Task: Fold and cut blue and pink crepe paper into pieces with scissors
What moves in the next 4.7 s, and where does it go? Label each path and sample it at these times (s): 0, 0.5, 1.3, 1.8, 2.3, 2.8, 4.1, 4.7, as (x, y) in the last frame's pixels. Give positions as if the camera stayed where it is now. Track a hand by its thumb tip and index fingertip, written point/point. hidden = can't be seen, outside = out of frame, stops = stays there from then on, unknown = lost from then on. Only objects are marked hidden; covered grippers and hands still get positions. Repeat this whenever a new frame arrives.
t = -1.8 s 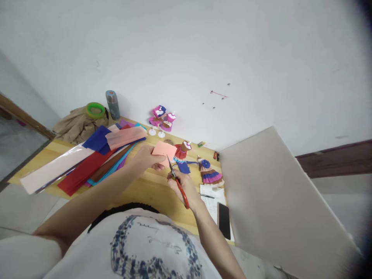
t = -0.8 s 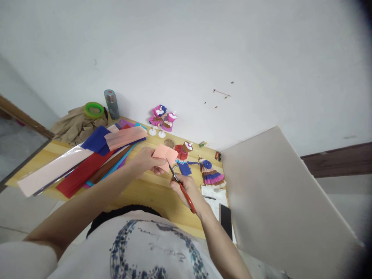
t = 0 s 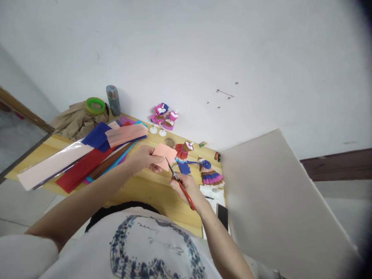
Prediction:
scissors with red and yellow handles: (178, 181) (178, 182) (179, 184) (179, 184) (179, 184) (180, 184) (178, 186) (184, 172)
left hand: (168, 161)/(165, 162) (166, 164)/(166, 167) (167, 165)/(166, 166) (166, 166)/(165, 167) (165, 167)/(165, 168) (165, 167)/(164, 170) (166, 161)/(167, 163) (167, 163)/(166, 167)
right hand: (167, 180)/(174, 187) (166, 183)/(174, 188) (168, 184)/(175, 189) (168, 185)/(175, 192) (167, 187)/(176, 192) (168, 186)/(177, 192) (169, 188)/(170, 191) (179, 171)/(174, 167)

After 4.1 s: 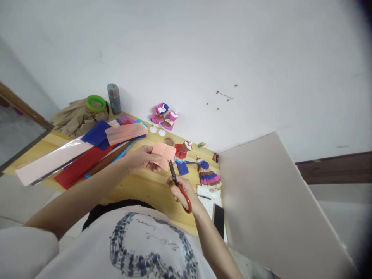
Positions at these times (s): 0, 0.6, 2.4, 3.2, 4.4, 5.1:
small pink crepe paper piece: (164, 153) (164, 157) (163, 153) (171, 162) (171, 155) (170, 155)
scissors with red and yellow handles: (177, 184) (183, 171) (175, 175) (186, 168) (176, 181) (175, 179)
left hand: (166, 159)/(167, 161) (166, 161)/(165, 165) (164, 148)/(162, 151) unknown
right hand: (168, 186)/(168, 188) (178, 169)/(173, 166) (179, 170)/(164, 176) (173, 163)/(178, 169) (176, 180)/(164, 180) (173, 177)/(163, 178)

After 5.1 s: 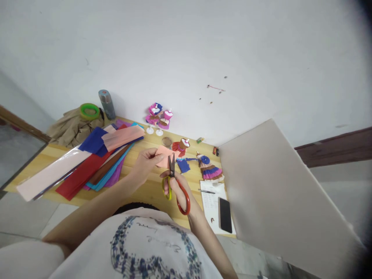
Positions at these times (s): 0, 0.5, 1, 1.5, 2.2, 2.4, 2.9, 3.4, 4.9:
left hand: (167, 156)/(165, 160) (168, 155)/(165, 163) (168, 157)/(168, 163) (166, 157)/(166, 162) (169, 163)/(171, 162) stops
right hand: (170, 177)/(161, 179) (160, 180)/(166, 176) (168, 182)/(171, 167) (176, 183)/(172, 165) (178, 183)/(174, 166) (178, 183)/(174, 167) (178, 184)/(174, 166) (174, 182)/(173, 167) (169, 180)/(172, 168)

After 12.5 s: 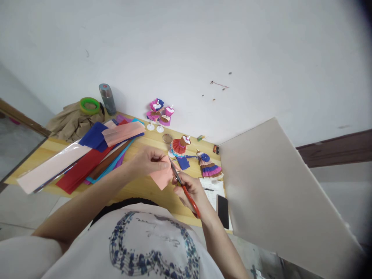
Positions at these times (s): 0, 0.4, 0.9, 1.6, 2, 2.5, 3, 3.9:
small pink crepe paper piece: (162, 174) (162, 175) (161, 177) (160, 178) (159, 179) (158, 179) (142, 163) (146, 162)
scissors with red and yellow handles: (181, 182) (181, 183) (180, 185) (180, 185) (179, 185) (178, 183) (175, 172) (161, 182)
left hand: (169, 166)/(160, 169) (171, 168)/(165, 174) (169, 170)/(162, 174) (168, 170)/(164, 175) (166, 173)/(167, 178) (166, 172)/(164, 177) (148, 156)/(144, 159) (148, 152)/(143, 156)
right hand: (171, 188)/(174, 188) (168, 189)/(170, 185) (170, 191)/(172, 187) (168, 192)/(170, 186) (169, 191)/(170, 187) (167, 188)/(170, 187) (169, 169)/(171, 172) (163, 188)/(162, 178)

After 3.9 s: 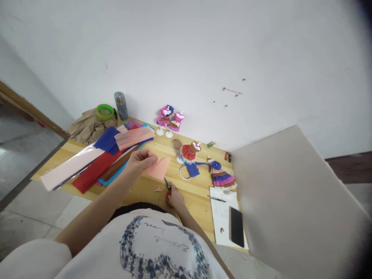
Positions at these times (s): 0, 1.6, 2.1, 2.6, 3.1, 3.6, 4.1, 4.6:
small pink crepe paper piece: (157, 167) (168, 174) (166, 164) (167, 167) (168, 162) (169, 156) (164, 159) (158, 153)
scissors with red and yellow handles: (169, 188) (179, 198) (179, 198) (179, 198) (179, 198) (179, 198) (174, 192) (173, 190)
left hand: (159, 157)/(154, 162) (174, 171)/(170, 174) (174, 168)/(176, 163) (170, 173)/(172, 174) (162, 161)/(161, 158) (171, 168)/(169, 169) (169, 164)/(165, 164) (164, 157)/(158, 158)
right hand: (171, 195)/(171, 184) (174, 170)/(174, 174) (173, 166)/(171, 169) (170, 168)/(171, 165) (176, 164)/(178, 169) (172, 163)/(177, 168) (169, 164)/(170, 169) (170, 195)/(172, 191)

